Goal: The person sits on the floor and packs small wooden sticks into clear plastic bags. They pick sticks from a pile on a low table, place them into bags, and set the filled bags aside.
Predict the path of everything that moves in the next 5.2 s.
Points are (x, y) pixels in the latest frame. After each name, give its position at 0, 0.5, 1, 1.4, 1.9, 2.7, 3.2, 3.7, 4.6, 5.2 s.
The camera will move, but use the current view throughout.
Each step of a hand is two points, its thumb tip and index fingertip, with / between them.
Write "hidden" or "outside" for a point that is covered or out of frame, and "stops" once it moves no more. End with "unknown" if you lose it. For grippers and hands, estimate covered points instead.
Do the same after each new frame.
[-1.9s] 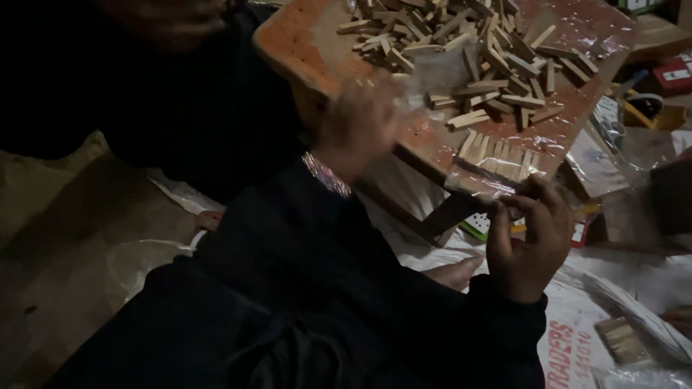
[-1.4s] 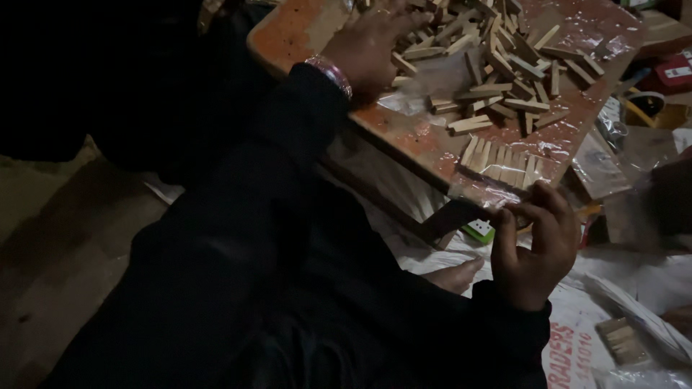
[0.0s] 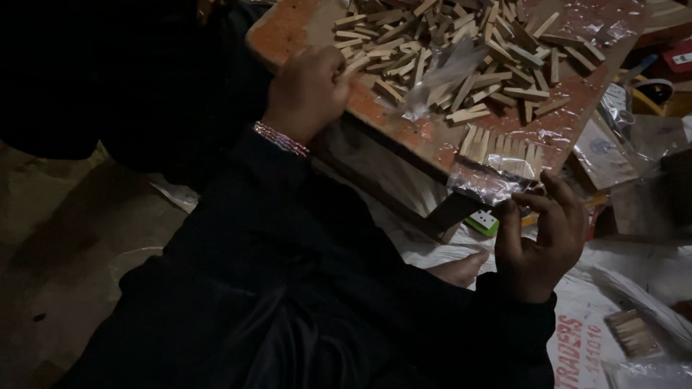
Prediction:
small wooden stick: hidden hidden hidden (422, 150) (426, 142) (432, 128) stops
small wooden stick: hidden hidden hidden hidden (356, 85) (367, 76) (427, 140) stops
left hand: (348, 77)/(337, 71) (384, 56)/(371, 41) (364, 86)/(356, 83) (425, 121)/(417, 117) (443, 138)/(441, 134) (355, 91)/(356, 78) (407, 149)/(411, 136) (362, 166)/(357, 161) (377, 247)/(367, 239) (411, 176)/(402, 167)
right hand: (509, 203)/(517, 204) (506, 201)/(514, 203) (511, 205)/(519, 205) (512, 205)/(517, 205) (510, 206)/(518, 206) (513, 205)/(520, 207) (518, 205)/(526, 206) (523, 212)/(526, 207) (539, 222)/(536, 214) (513, 200)/(518, 201)

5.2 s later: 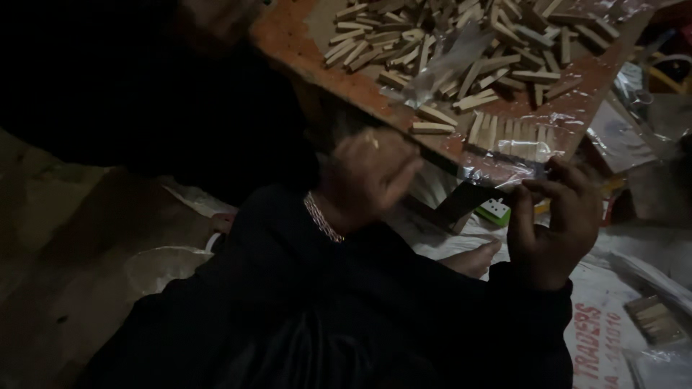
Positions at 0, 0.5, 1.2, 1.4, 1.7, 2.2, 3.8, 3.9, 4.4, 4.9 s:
left hand: (417, 167)/(408, 158) (416, 129)/(414, 120) (414, 123)/(413, 113) (412, 125)/(407, 119) (420, 123)/(415, 113) (444, 142)/(438, 109) (507, 120)/(499, 115) (517, 107)/(499, 79) (534, 47)/(524, 37) unknown

